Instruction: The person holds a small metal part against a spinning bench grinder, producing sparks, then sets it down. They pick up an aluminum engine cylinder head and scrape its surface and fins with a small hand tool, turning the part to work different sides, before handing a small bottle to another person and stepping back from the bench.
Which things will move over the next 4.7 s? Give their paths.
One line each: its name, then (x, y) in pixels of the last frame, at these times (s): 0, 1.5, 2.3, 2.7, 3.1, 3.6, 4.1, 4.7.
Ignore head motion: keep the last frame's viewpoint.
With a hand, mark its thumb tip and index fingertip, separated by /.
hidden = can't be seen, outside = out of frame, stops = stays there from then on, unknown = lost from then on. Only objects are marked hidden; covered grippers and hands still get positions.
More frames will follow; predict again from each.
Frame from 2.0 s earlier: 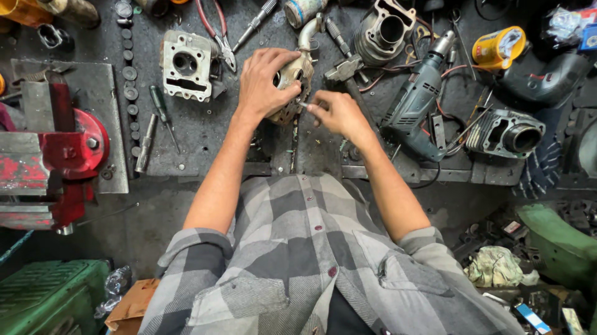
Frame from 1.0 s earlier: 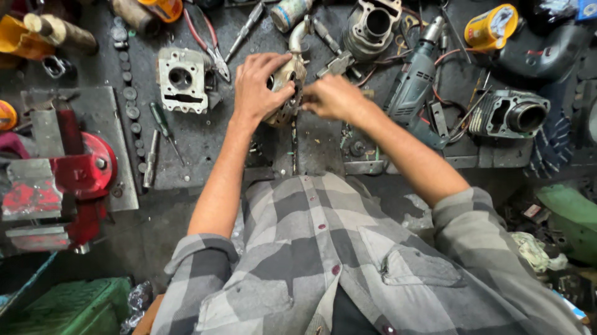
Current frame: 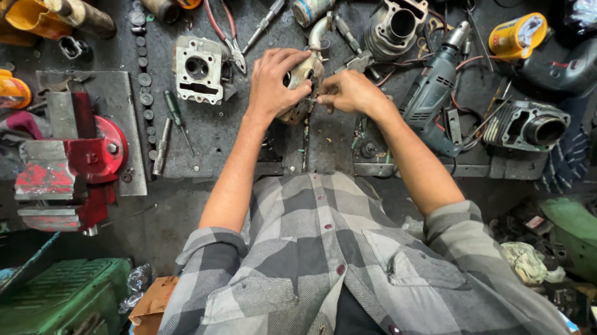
small yellow-handled scraper: (338, 99) (354, 103) (352, 100) (349, 101) (347, 102) (346, 107) (348, 101) (348, 103)
left hand: (307, 86)/(308, 55) (311, 78)/(309, 50) stops
right hand: (319, 101)/(323, 99) (325, 96)/(335, 93) (326, 92)/(336, 89) (325, 91)/(331, 91) (326, 91)/(330, 84) (323, 100)/(330, 96) stops

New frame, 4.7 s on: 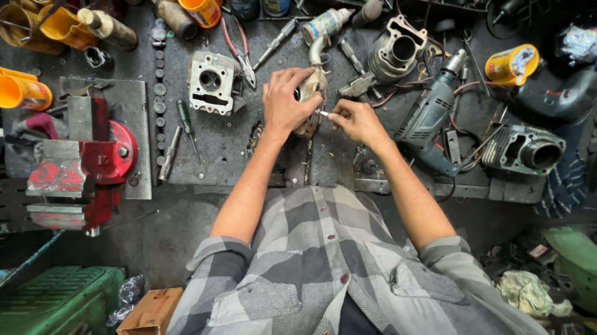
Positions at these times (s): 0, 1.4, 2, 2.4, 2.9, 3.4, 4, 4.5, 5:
finned cylinder head with intake pipe: (311, 97) (311, 98) (312, 97) (312, 99) (311, 100) (310, 102) (283, 137) (305, 126) (308, 130)
small yellow-handled scraper: (351, 122) (356, 124) (361, 120) (354, 123) (344, 130) (346, 125) (335, 131) (360, 133) (358, 122)
left hand: (318, 96)/(312, 72) (319, 98)/(314, 73) (319, 98)/(313, 73) (319, 97)/(314, 73) (318, 97)/(313, 73) (315, 101)/(311, 75) (256, 131)/(242, 111) (233, 124)/(250, 132) (246, 136)/(259, 140)
right hand: (329, 117)/(334, 118) (328, 117)/(337, 114) (331, 115)/(340, 112) (328, 110)/(338, 111) (325, 116)/(333, 113) (326, 116)/(332, 119) (325, 124)/(328, 120) (339, 136)/(341, 127) (327, 131)/(329, 125)

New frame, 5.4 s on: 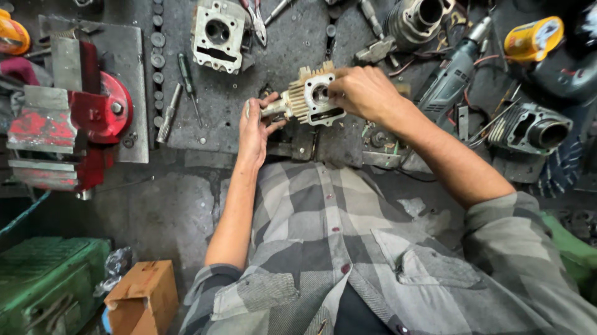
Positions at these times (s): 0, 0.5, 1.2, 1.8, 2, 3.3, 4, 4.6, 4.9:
finned cylinder head with intake pipe: (315, 97) (327, 95) (332, 95) (301, 98) (296, 97) (297, 70) (309, 83) (312, 78) (285, 49)
small yellow-handled scraper: (366, 91) (386, 83) (384, 68) (349, 70) (340, 65) (372, 81) (356, 83) (362, 66) (376, 73)
left hand: (251, 100)/(265, 106) (265, 99)/(278, 104) (267, 100)/(281, 105) (262, 134)/(268, 124) (259, 138)/(261, 122) (338, 130)/(321, 97) (291, 93)/(272, 60) (292, 104)/(273, 54) (238, 21)/outside
right hand: (335, 98)/(337, 93) (347, 93)/(349, 85) (355, 91)/(349, 83) (320, 93)/(319, 88) (312, 90)/(311, 85) (352, 87)/(353, 69) (324, 86)/(320, 82) (348, 73)/(350, 62) (367, 72)/(367, 53)

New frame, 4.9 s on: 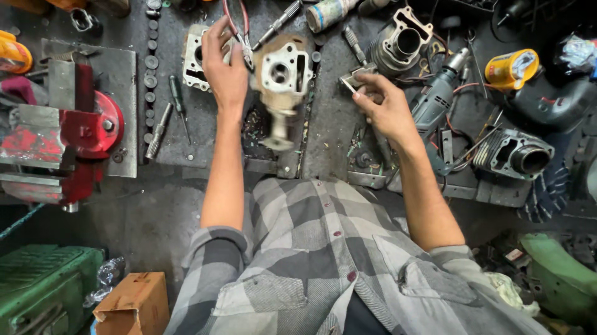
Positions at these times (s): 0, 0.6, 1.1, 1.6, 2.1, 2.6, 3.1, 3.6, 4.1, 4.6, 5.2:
finned cylinder head with intake pipe: (282, 74) (281, 77) (300, 130) (307, 126) (306, 128) (304, 127) (300, 127) (297, 123) (294, 124) stops
small yellow-handled scraper: (364, 100) (358, 106) (362, 122) (373, 119) (370, 115) (367, 102) (366, 107) (365, 112) (361, 135) (357, 143) (355, 124)
left hand: (239, 50)/(224, 20) (291, 110)/(244, 67) (294, 163)/(274, 107) (285, 156)/(288, 97) (286, 150)/(292, 94) (283, 148)/(290, 92) (279, 146)/(286, 91) (275, 144)/(282, 89) (272, 142)/(278, 89) (270, 146)/(277, 93) (270, 148)/(277, 94)
right hand: (355, 98)/(356, 81) (346, 101)/(353, 98) (334, 125)/(341, 118) (340, 129)/(347, 119) (340, 130)/(342, 120) (339, 125)/(340, 115) (334, 125)/(338, 112) (331, 125)/(337, 113) (327, 136)/(338, 130) (325, 139)/(331, 134) (325, 128)/(332, 119)

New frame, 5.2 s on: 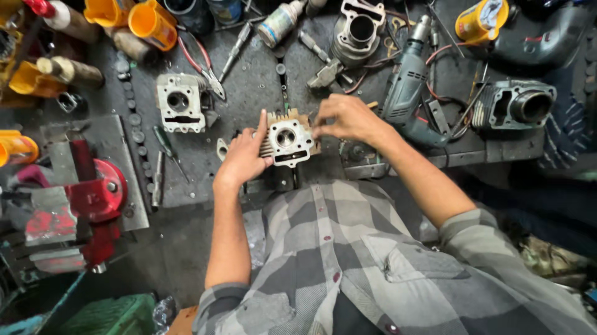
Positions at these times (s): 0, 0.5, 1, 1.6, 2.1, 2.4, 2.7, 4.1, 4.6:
finned cylinder head with intake pipe: (287, 139) (288, 139) (284, 143) (288, 142) (289, 139) (288, 140) (288, 140) (284, 148) (297, 113)
small yellow-handled scraper: (343, 118) (341, 105) (332, 119) (321, 100) (319, 98) (321, 98) (320, 99) (331, 86) (341, 114)
left hand: (271, 163)/(264, 111) (273, 163)/(264, 112) (280, 171)/(254, 123) (282, 168)/(256, 121) (283, 167)/(256, 120) (283, 167)/(256, 120) (283, 168)/(257, 121) (294, 178)/(247, 140) (317, 140)/(264, 118)
right hand: (316, 131)/(320, 120) (317, 134)/(318, 124) (302, 141)/(301, 127) (301, 135)/(300, 123) (298, 129)/(296, 117) (302, 136)/(300, 123) (297, 131)/(297, 119) (319, 94)/(319, 70) (316, 122)/(311, 113)

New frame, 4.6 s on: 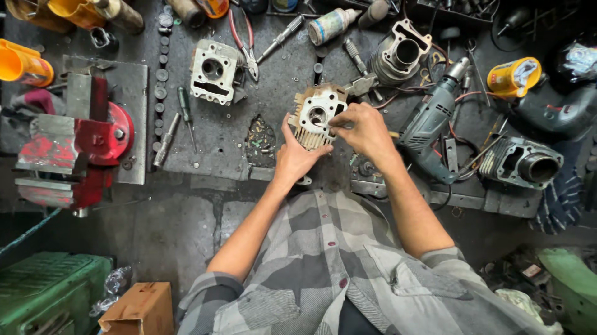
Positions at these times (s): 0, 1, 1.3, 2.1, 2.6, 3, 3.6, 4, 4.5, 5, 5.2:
finned cylinder head with intake pipe: (317, 117) (313, 119) (288, 107) (294, 131) (284, 136) (282, 134) (303, 137) (314, 128) stops
small yellow-handled scraper: (359, 129) (399, 101) (387, 131) (378, 127) (359, 137) (296, 78) (290, 43) stops
knurled steel punch: (167, 140) (167, 140) (167, 140) (167, 140) (167, 140) (167, 140) (167, 140) (167, 140) (167, 140) (163, 136) (175, 100)
left hand: (330, 148)/(284, 113) (312, 143)/(288, 122) (259, 122)/(285, 127) (278, 152)/(298, 165) (263, 154)/(242, 136) (291, 157)/(253, 122) (307, 160)/(279, 125) (331, 157)/(291, 114) (301, 166)/(279, 143) (166, 141)/(156, 134) (175, 105)/(171, 94)
right hand: (334, 130)/(332, 121) (391, 93)/(395, 87) (373, 121)/(374, 118) (367, 120)/(367, 118) (355, 137)/(355, 125) (302, 107)/(304, 75) (359, 82)/(361, 69) (316, 113)/(317, 96) (337, 139)/(338, 119) stops

